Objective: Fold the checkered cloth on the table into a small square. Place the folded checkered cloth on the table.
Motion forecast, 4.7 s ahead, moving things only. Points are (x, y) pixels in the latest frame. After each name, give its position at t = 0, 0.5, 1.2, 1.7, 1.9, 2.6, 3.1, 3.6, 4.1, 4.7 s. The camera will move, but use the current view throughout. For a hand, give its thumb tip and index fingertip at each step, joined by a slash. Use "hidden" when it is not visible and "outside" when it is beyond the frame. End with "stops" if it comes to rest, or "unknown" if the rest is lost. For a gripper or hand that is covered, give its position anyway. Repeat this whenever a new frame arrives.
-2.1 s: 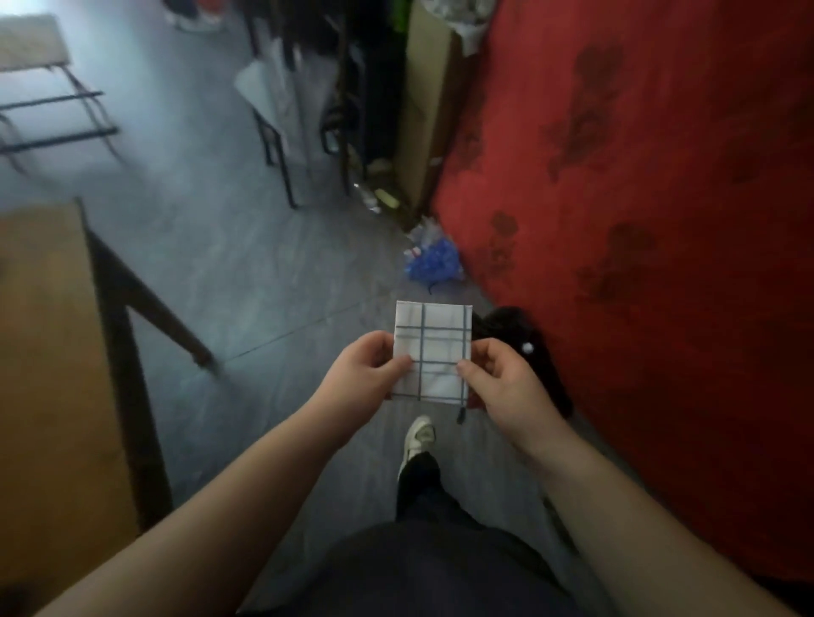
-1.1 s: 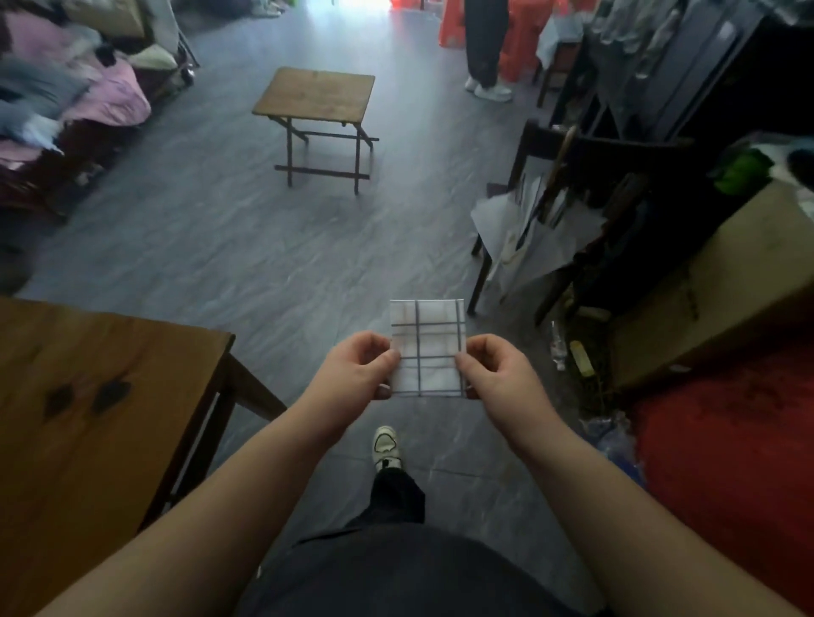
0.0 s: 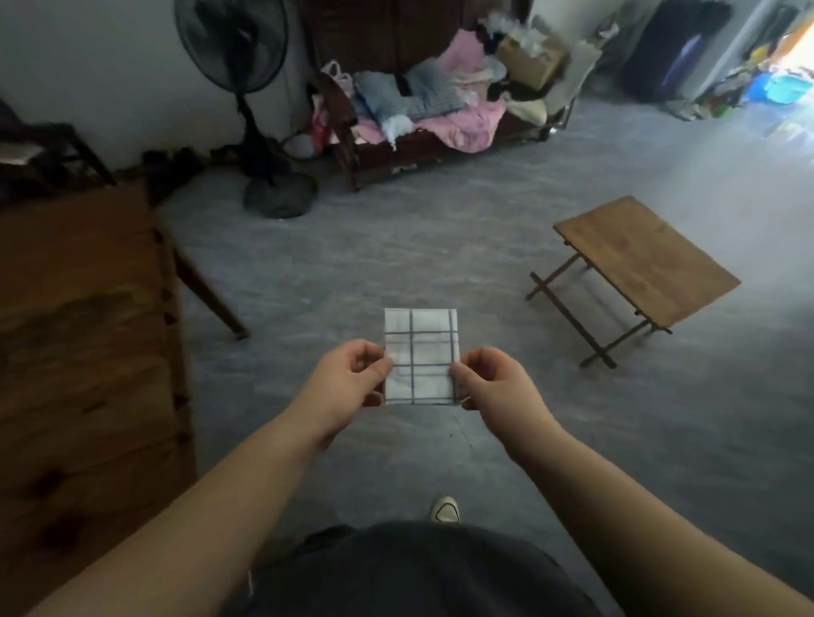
small folded checkered cloth: (421, 356) (208, 376) (71, 525) (76, 524) (77, 523) (60, 528) (47, 532) stops
left hand: (387, 360)/(387, 365) (181, 403)/(188, 401) (65, 558)/(55, 562) (80, 546)/(76, 544) (83, 544)/(82, 544) outside unknown
right hand: (452, 365)/(453, 373) (234, 354)/(247, 362) (84, 491)/(87, 488) (85, 491)/(87, 494) (90, 480)/(86, 491) outside unknown

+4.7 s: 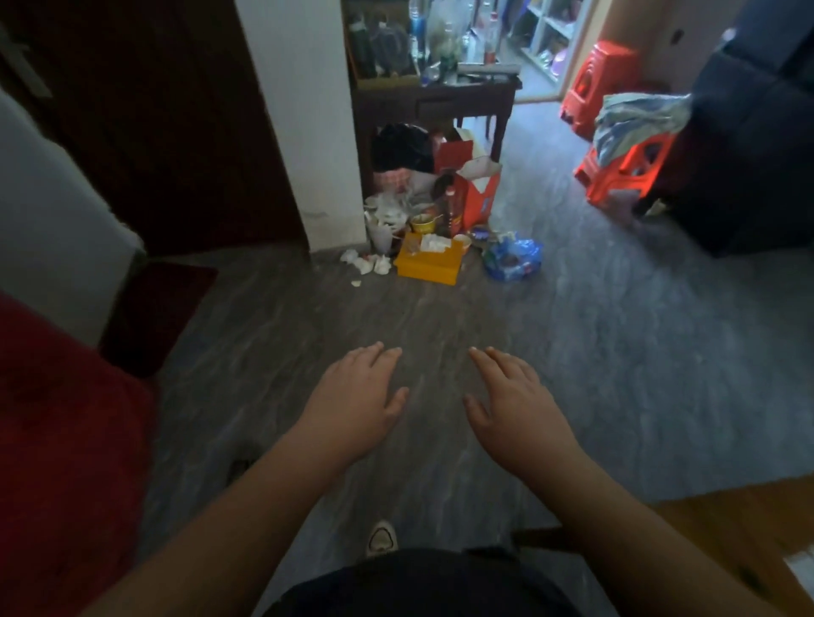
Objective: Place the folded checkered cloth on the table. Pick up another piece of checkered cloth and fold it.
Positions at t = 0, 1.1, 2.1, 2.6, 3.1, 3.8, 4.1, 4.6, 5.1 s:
left hand: (408, 383)/(397, 339) (754, 216)/(769, 204) outside outside outside outside outside outside outside
right hand: (466, 393)/(476, 344) (766, 244)/(800, 238) outside outside outside outside outside outside outside

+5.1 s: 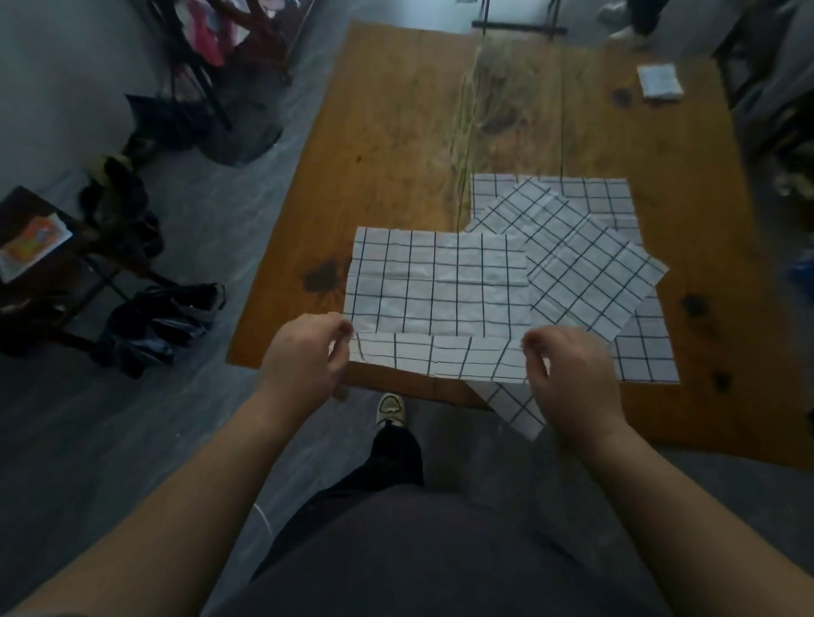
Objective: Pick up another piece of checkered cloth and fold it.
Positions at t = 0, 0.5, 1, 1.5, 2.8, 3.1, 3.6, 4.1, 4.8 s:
white checkered cloth: (439, 305) (440, 283) (440, 291) (436, 286) (439, 279) (431, 277) (429, 271) (466, 277) (498, 319)
left hand: (342, 340)/(348, 336) (385, 210)/(388, 214) (380, 220)/(386, 205) (322, 305)/(319, 290) (348, 304)/(338, 295) (352, 312)/(358, 309) (425, 322)/(430, 279) (448, 285)/(454, 283) (520, 265)/(513, 274)
right hand: (530, 349)/(525, 345) (505, 225)/(502, 233) (495, 240)/(500, 232) (527, 322)/(527, 304) (520, 317)/(532, 302) (511, 328)/(510, 326) (500, 318)/(492, 307) (568, 285)/(559, 285) (530, 274)/(514, 256)

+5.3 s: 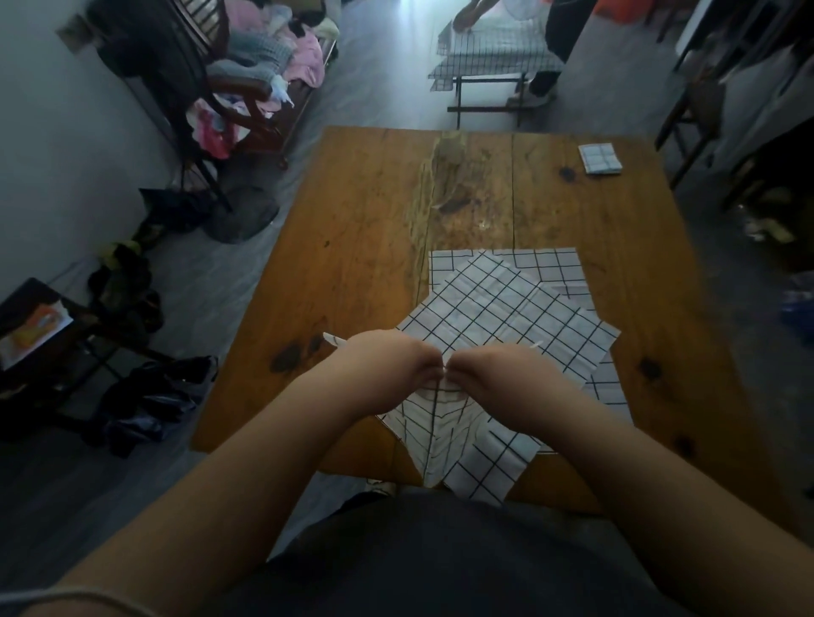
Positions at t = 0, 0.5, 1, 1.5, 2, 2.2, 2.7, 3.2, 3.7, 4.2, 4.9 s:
white checkered cloth: (435, 417) (455, 398) (452, 398) (434, 426) (437, 402) (441, 394) (453, 337) (472, 329) (499, 380) (527, 365) (469, 401)
left hand: (440, 362)/(431, 370) (413, 347)/(414, 358) (433, 354)/(434, 362) (449, 368)/(450, 377) (381, 346)/(381, 355) (359, 339)/(365, 344) (388, 344)/(384, 349) (424, 323)/(442, 300) (484, 320)/(511, 315) (483, 334)/(484, 335) (462, 350)/(472, 361)
right hand: (446, 368)/(452, 379) (542, 347)/(537, 356) (581, 340)/(571, 341) (455, 377)/(455, 376) (505, 347)/(500, 352) (506, 339)/(502, 345) (512, 297)/(510, 309) (512, 297)/(502, 293) (566, 316)/(551, 307) (607, 332)/(599, 331) (502, 342)/(495, 344)

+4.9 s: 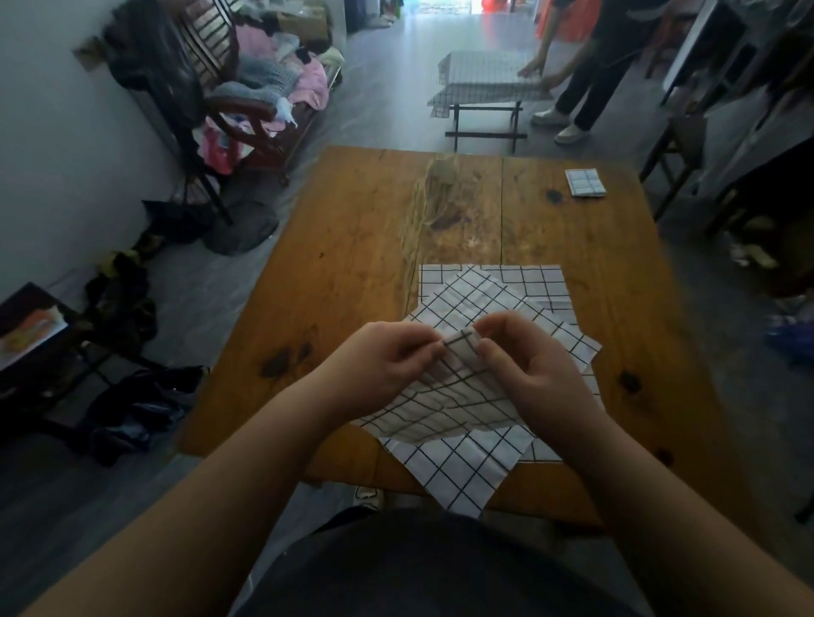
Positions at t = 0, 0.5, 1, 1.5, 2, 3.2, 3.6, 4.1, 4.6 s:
white checkered cloth: (443, 397) (434, 403) (372, 421) (217, 412) (90, 470) (96, 499) (168, 458) (82, 493) (161, 439)
left hand: (438, 349)/(448, 360) (439, 349)/(442, 347) (349, 348)/(359, 352) (183, 363)/(185, 365) (79, 417)/(79, 422) (94, 445)/(102, 470) (94, 449)/(114, 454) (114, 443)/(139, 435) (101, 438)/(129, 451)
right hand: (474, 341)/(467, 343) (446, 361)/(439, 365) (425, 371)/(414, 375) (312, 382)/(299, 378) (119, 433)/(131, 442) (110, 411)/(114, 450) (197, 374)/(208, 408) (83, 433)/(110, 453) (190, 356)/(199, 397)

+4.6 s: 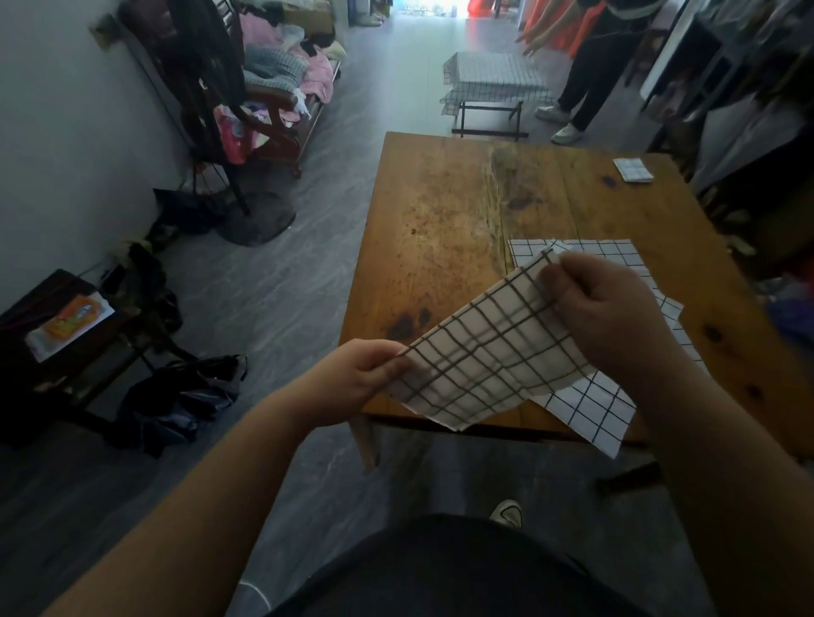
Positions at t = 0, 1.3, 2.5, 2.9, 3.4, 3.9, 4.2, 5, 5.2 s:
white checkered cloth: (493, 346) (435, 361) (459, 400) (481, 391) (578, 380) (704, 374) (740, 364) (779, 361) (750, 342)
left hand: (410, 356)/(427, 368) (414, 317)/(439, 309) (412, 337)/(427, 343) (457, 341)/(469, 342) (565, 322)/(568, 323) (728, 312)/(717, 316) (737, 279)/(730, 290) (777, 289)/(789, 293) (744, 262)/(747, 265)
right hand: (545, 268)/(550, 303) (485, 375)/(462, 355) (473, 358)/(469, 370) (503, 361)/(494, 368) (594, 333)/(603, 359) (718, 328)/(711, 349) (754, 324)/(771, 346) (770, 310)/(783, 337) (762, 312)/(788, 338)

